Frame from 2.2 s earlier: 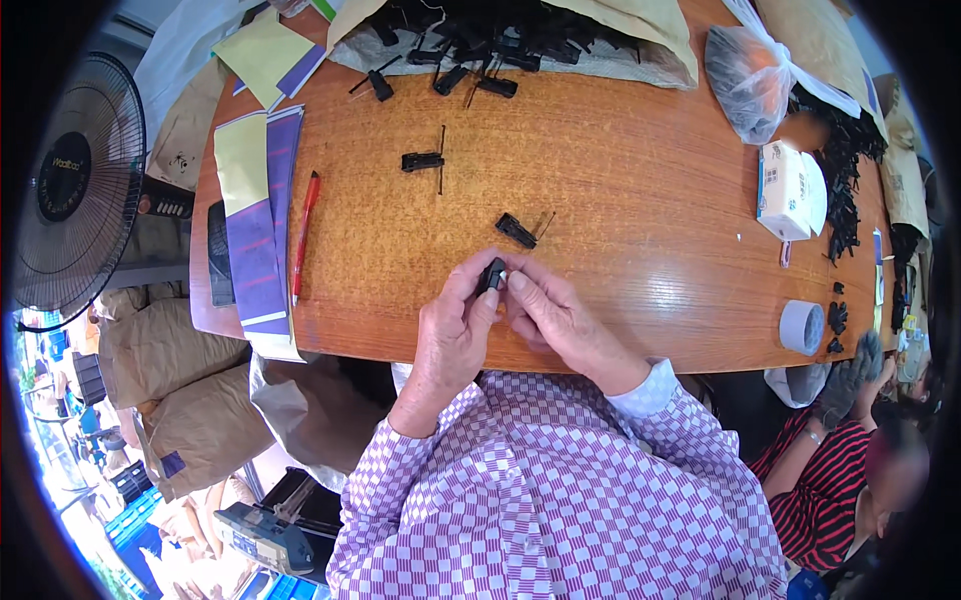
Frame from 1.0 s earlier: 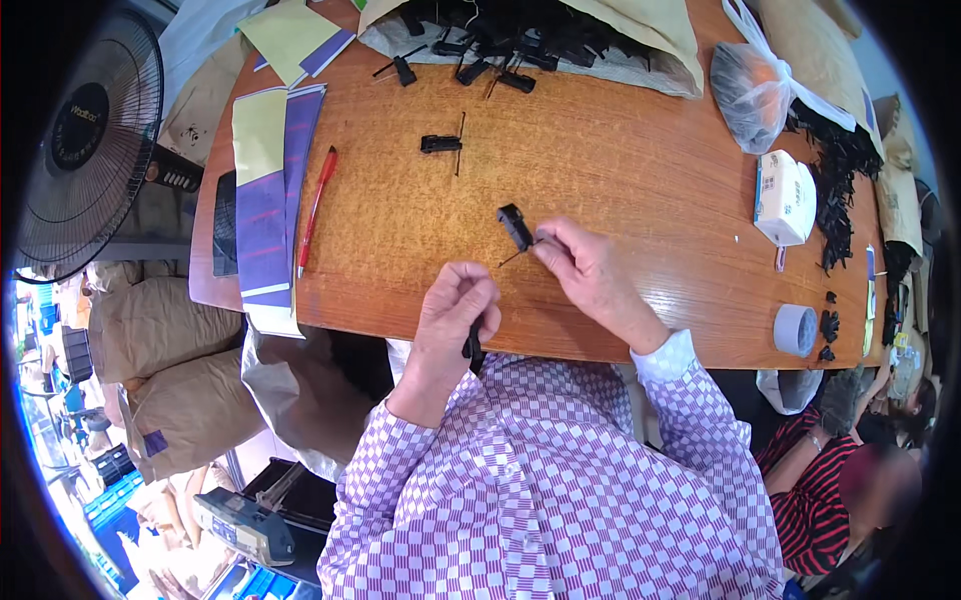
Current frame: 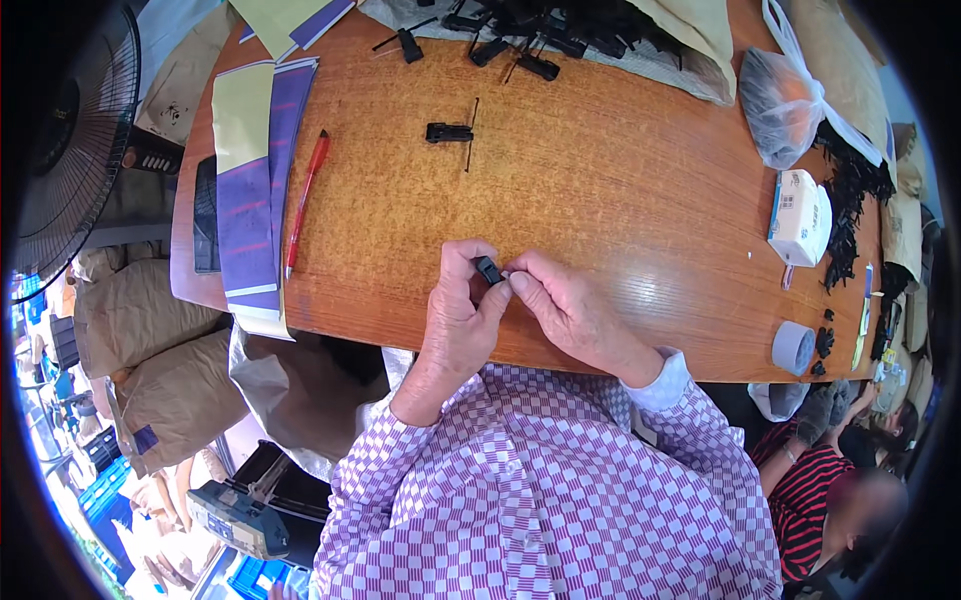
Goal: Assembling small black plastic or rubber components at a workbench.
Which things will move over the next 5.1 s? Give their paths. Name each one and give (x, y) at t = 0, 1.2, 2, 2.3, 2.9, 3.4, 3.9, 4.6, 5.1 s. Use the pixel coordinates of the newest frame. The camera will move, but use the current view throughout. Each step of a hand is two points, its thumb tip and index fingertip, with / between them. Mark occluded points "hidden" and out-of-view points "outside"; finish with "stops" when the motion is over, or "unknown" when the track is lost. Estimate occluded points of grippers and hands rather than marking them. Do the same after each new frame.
black plastic clip: (488, 271) (482, 281) (502, 282) (498, 268) (425, 277) hidden hidden hidden hidden
black plastic clip: (447, 133) (447, 133) (447, 133) (447, 133) (447, 133) (447, 143) (449, 303) (440, 300) (409, 288)
small metal blade: (505, 274) (550, 269) (519, 278) (504, 273) (432, 282) (451, 290) (471, 299) (453, 297) hidden
left hand: (506, 284)/(489, 252) (473, 281)/(481, 239) (504, 297)/(507, 257) (495, 285)/(498, 249) (422, 297)/(422, 263) (344, 364)/(322, 340) (477, 317)/(453, 264) (461, 310)/(442, 283) (433, 291)/(417, 270)
right hand: (517, 281)/(517, 277) (532, 284)/(522, 278) (530, 285)/(504, 273) (513, 275)/(488, 256) (443, 283)/(427, 255) (460, 192)/(461, 182) (466, 315)/(464, 311) (462, 306)/(466, 304) (451, 282)/(447, 278)

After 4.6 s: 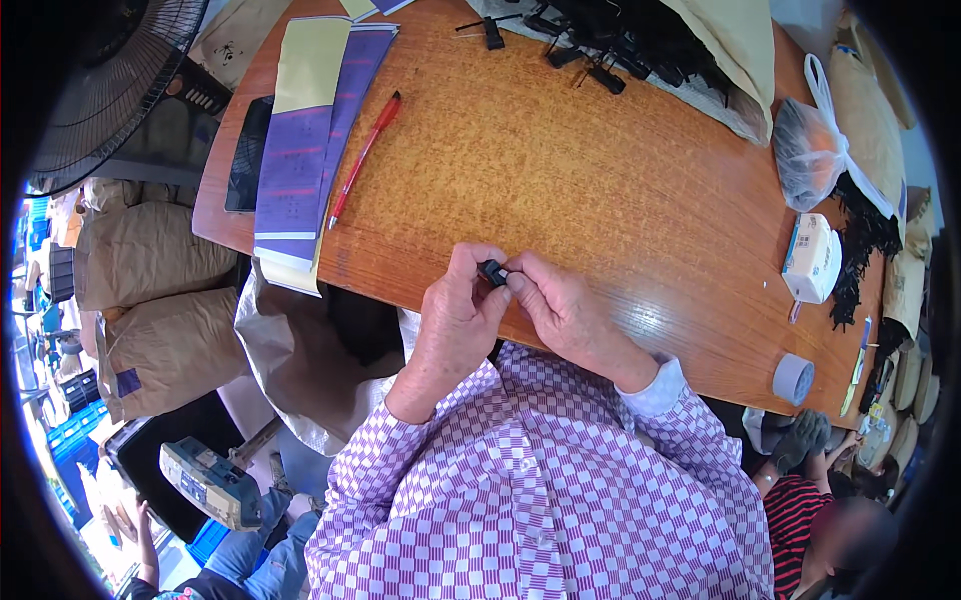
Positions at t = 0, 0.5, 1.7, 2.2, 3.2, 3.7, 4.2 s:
black plastic clip: (493, 273) (469, 253) (514, 297) (495, 272) hidden hidden hidden
black plastic clip: (605, 79) (605, 79) (605, 79) (605, 79) (564, 155) (546, 310) (507, 281)
small metal blade: (503, 273) hidden (521, 291) (493, 279) (582, 159) hidden hidden
left hand: (504, 289)/(493, 259) (488, 263)/(477, 239) (507, 309)/(513, 269) (488, 291)/(491, 256) (432, 286)/(437, 263) (510, 275)/(548, 273) (526, 295)/(512, 261)
right hand: (512, 283)/(513, 283) (509, 256)/(500, 254) (533, 297)/(503, 283) (505, 277)/(483, 260) (569, 171)/(569, 170) (564, 312)/(544, 278) (552, 291)/(544, 281)

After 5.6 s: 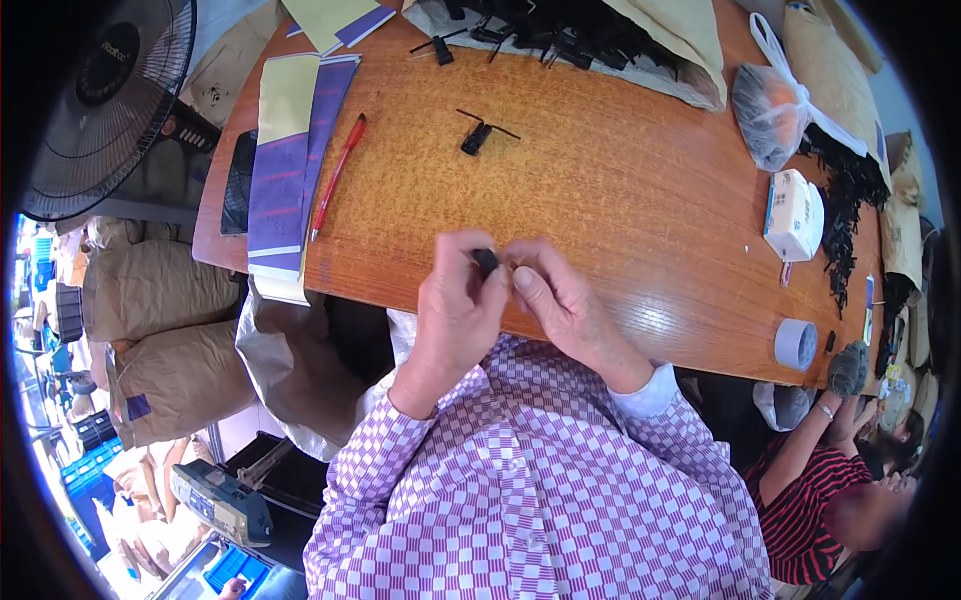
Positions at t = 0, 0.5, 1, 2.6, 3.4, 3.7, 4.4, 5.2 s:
black plastic clip: (485, 262) (511, 280) (491, 264) hidden hidden hidden hidden hidden
black plastic clip: (476, 138) (476, 138) (476, 138) (472, 248) (434, 257) (430, 254) (491, 251) (487, 244)
small metal blade: hidden (543, 250) (524, 244) (474, 223) (451, 259) (449, 250) (537, 229) (494, 251)
left hand: (498, 272)/(485, 245) (493, 278)/(510, 238) (504, 283)/(511, 243) (480, 283)/(446, 211) (462, 276)/(451, 245) (453, 268)/(441, 239) (484, 253)/(492, 216) (483, 263)/(486, 229)
right hand: (517, 274)/(509, 268) (539, 270)/(521, 264) (507, 261)/(499, 257) (467, 232)/(462, 238) (459, 263)/(461, 266) (452, 258)/(450, 262) (520, 246)/(507, 238) (505, 248)/(479, 238)

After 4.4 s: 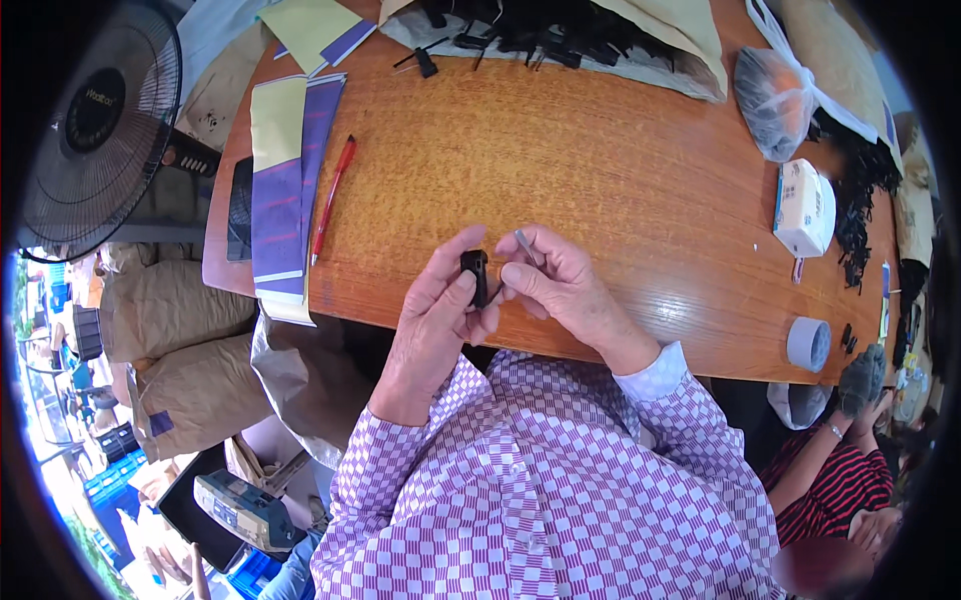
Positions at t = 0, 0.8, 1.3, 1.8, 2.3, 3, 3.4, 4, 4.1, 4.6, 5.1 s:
black plastic clip: (475, 277) (471, 269) (434, 268) hidden hidden hidden hidden hidden hidden hidden hidden
black plastic clip: (425, 63) (425, 63) (425, 63) (432, 60) (449, 199) (495, 315) (468, 293) (440, 285) (442, 285) (468, 286) (504, 287)
small metal blade: (526, 247) (484, 272) (451, 278) hidden hidden hidden (485, 299) (465, 291) (466, 289) (480, 293) (504, 290)
left hand: (471, 277)/(480, 236) (474, 284)/(475, 249) (443, 284)/(443, 253) (356, 358)/(348, 336) (391, 303)/(409, 281) (497, 318)/(511, 291) (478, 309)/(476, 272) (465, 300)/(456, 262) (465, 300)/(458, 264) (480, 303)/(476, 270) (497, 298)/(498, 265)
right hand: (508, 266)/(496, 257) (492, 270)/(470, 258) (455, 276)/(443, 254) (431, 79)/(453, 59) (477, 210)/(470, 186) (524, 326)/(522, 279) (494, 303)/(476, 296) (472, 291)/(456, 284) (475, 288)/(459, 282) (489, 299)/(473, 277) (511, 294)/(487, 277)

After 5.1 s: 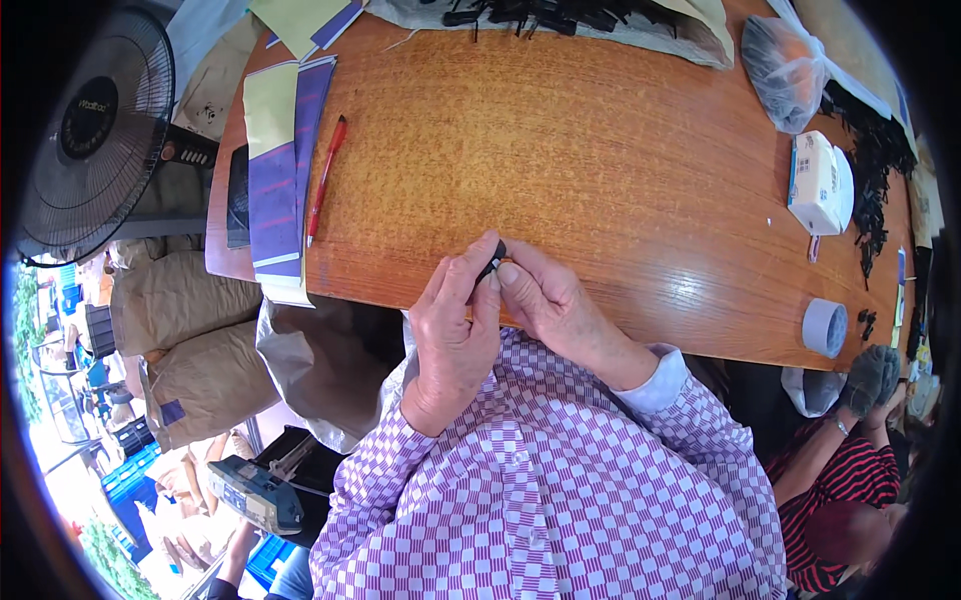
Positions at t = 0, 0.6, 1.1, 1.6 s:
black plastic clip: (491, 261) (480, 274) (461, 375) (400, 428)
small metal blade: (495, 264) (488, 270) (484, 310) (497, 341)
left hand: (489, 273)/(488, 238) (489, 280)/(479, 241) (477, 328)/(480, 300) (420, 358)/(409, 320)
right hand: (502, 268)/(478, 251) (492, 278)/(477, 273) (487, 314)/(473, 298) (479, 353)/(469, 336)

